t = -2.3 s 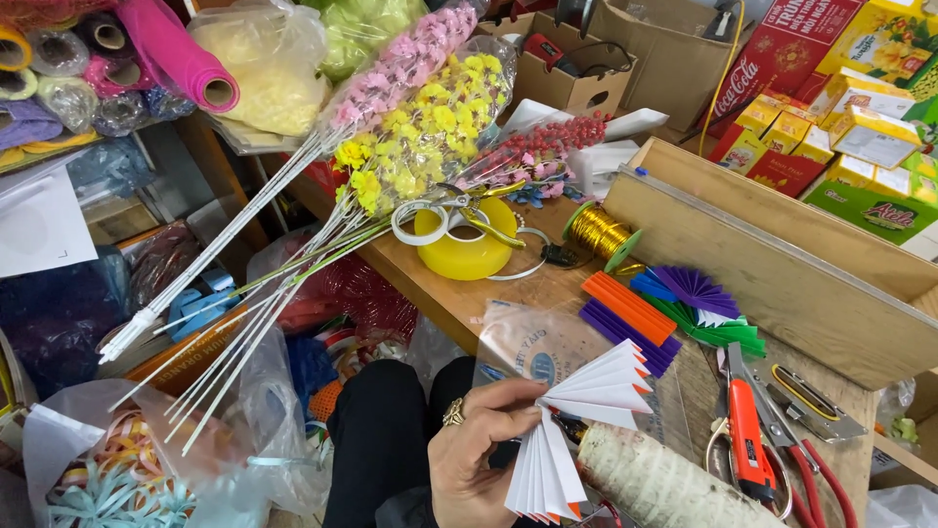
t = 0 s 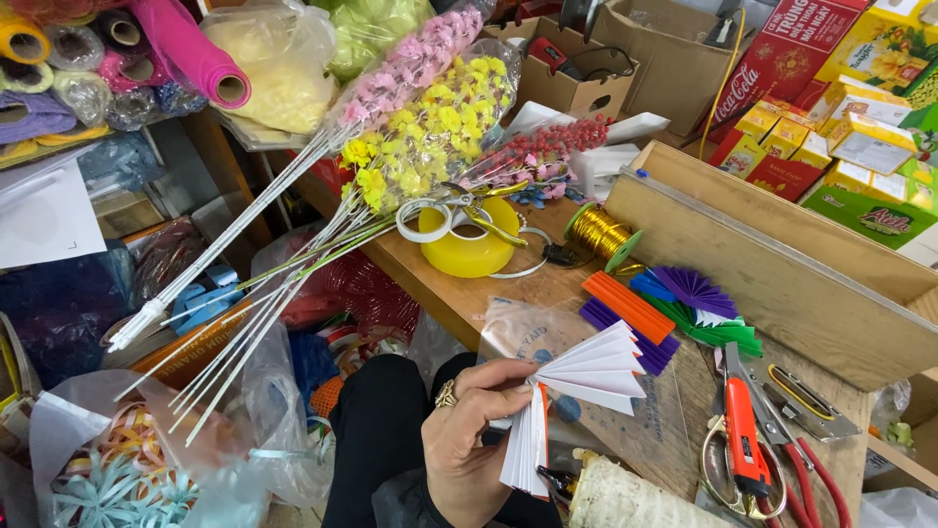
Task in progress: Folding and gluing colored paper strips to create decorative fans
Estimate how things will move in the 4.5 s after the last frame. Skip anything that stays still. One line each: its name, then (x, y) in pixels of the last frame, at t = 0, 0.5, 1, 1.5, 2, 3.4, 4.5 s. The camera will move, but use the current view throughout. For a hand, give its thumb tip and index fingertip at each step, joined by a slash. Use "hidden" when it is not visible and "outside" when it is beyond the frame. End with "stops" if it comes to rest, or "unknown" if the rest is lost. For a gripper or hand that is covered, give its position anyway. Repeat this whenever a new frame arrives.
orange and white pleated paper fan: (557, 396) (549, 391) (514, 366) (565, 402) (619, 439) (654, 450) (639, 455)
white hot glue gun: hidden hidden (882, 445) (782, 433) (770, 421) stops
left hand: (550, 410)/(533, 399) (547, 408)/(524, 391) (515, 390)/(500, 359) (536, 413)/(540, 391) (582, 462)/(591, 433) (613, 462)/(609, 446) (613, 471)/(613, 425)

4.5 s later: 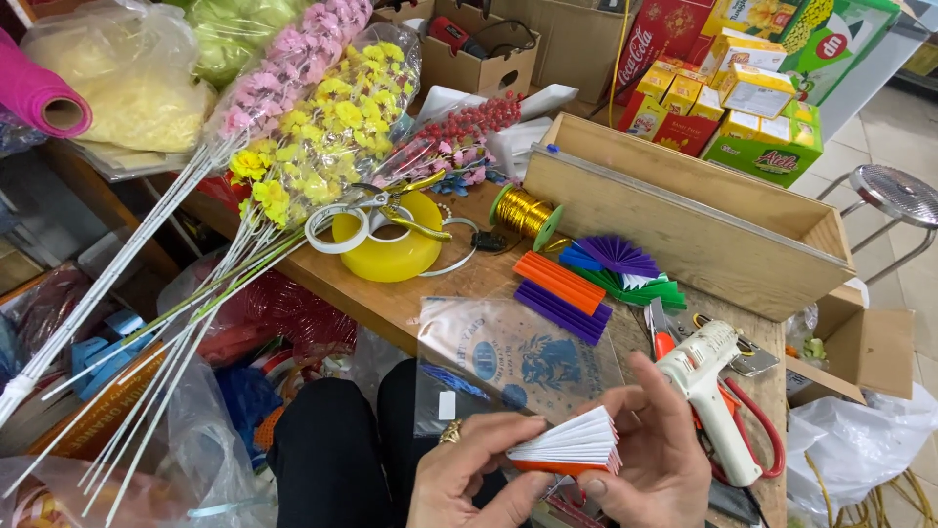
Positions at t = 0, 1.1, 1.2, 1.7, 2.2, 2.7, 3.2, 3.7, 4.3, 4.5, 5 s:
orange and white pleated paper fan: (572, 447) (542, 448) (528, 444) (510, 446) (495, 425) (384, 340) (364, 300) (353, 320) (355, 291) stops
left hand: (547, 471)/(544, 421) (533, 456)/(531, 433) (518, 454)/(516, 430) (523, 444)/(499, 421) (482, 426)/(462, 384) (360, 345)/(338, 337) (355, 302)/(338, 288) (347, 319)/(348, 320) (350, 290)/(343, 290) (352, 288)/(345, 287) (353, 297)/(342, 301)
right hand: (587, 476)/(635, 358) (564, 450)/(589, 400) (551, 455)/(568, 396) (537, 461)/(569, 424) (518, 431)/(543, 400) (403, 310)/(407, 269) (362, 305)/(360, 290) (357, 298)/(363, 267) (364, 281)/(355, 227) (369, 282)/(360, 234) (379, 294)/(364, 240)

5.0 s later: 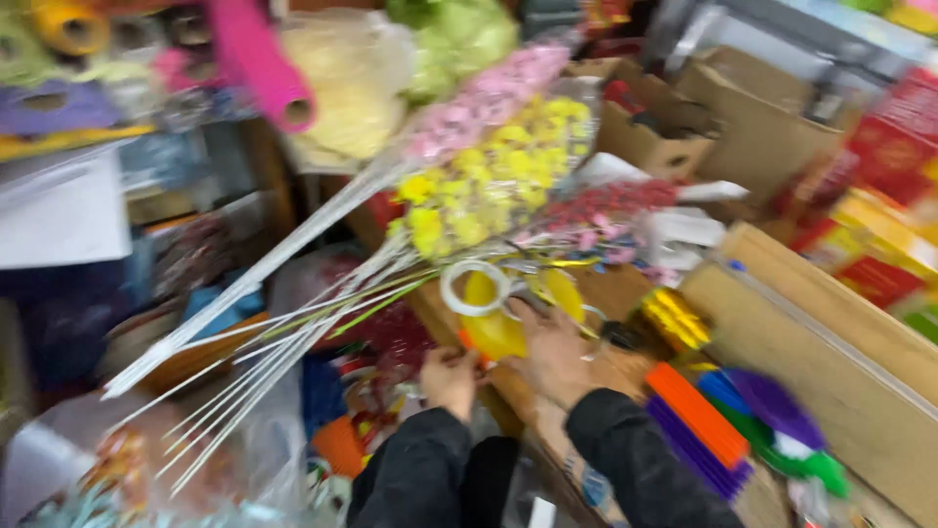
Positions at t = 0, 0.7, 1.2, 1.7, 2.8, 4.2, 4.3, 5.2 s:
orange and white pleated paper fan: (696, 414) (682, 397) (682, 413) (679, 411) outside outside outside outside
left hand: (476, 353)/(462, 351) (449, 432)/(445, 426) (453, 441)/(451, 433) (451, 443)/(447, 435) outside outside outside outside
right hand: (505, 361)/(509, 301) (687, 430)/(706, 421) (679, 431)/(707, 408) (678, 427)/(692, 404) outside/(590, 527) outside outside/(612, 503) outside/(702, 494)

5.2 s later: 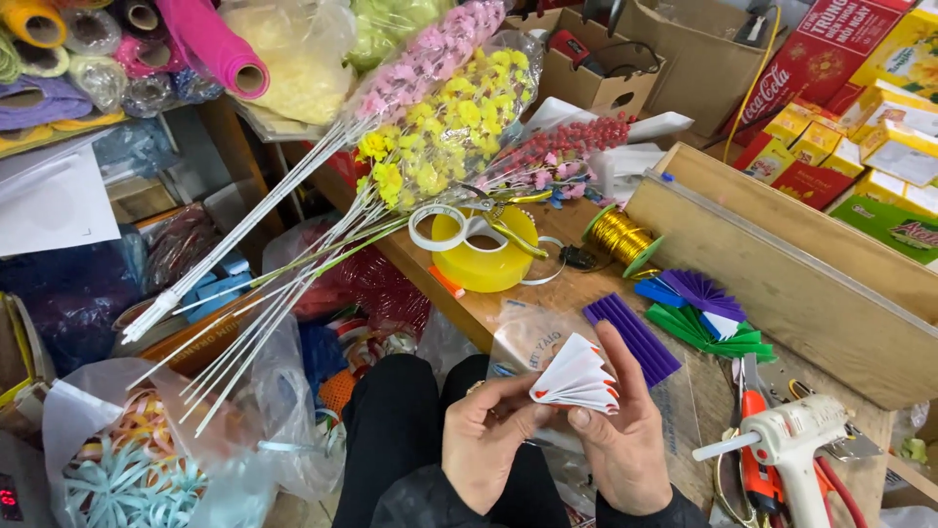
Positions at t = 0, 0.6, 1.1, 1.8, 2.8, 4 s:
orange and white pleated paper fan: (576, 378) (600, 397) (603, 383) (612, 383) (605, 432) (594, 440)
left hand: (549, 410)/(544, 374) (553, 416)/(551, 382) (561, 406)/(547, 372) (564, 397)/(562, 370) (584, 434)/(576, 419) (557, 434)/(546, 425)
right hand: (574, 415)/(606, 329) (619, 432)/(628, 346) (628, 406)/(651, 346) (638, 402)/(667, 343) (627, 447)/(634, 414) (625, 457)/(629, 425)

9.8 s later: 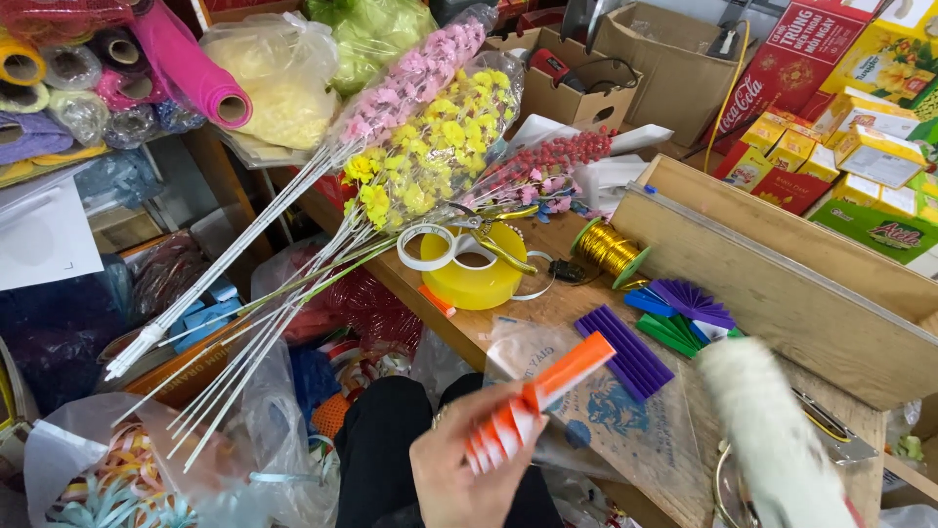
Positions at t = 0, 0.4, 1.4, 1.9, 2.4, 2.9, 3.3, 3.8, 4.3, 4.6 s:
orange and white pleated paper fan: (536, 400) (542, 392) (655, 474) (667, 475) (652, 480) (674, 487) (676, 488) (670, 487) (678, 503) (671, 502)
left hand: (540, 423)/(522, 389) (533, 411)/(522, 388) (588, 477)/(601, 461) (599, 476)/(605, 460) (592, 478)/(596, 460) (613, 502)/(608, 472) (618, 503)/(610, 470) (602, 492)/(601, 464) (603, 492)/(611, 476) (633, 523)/(625, 483)

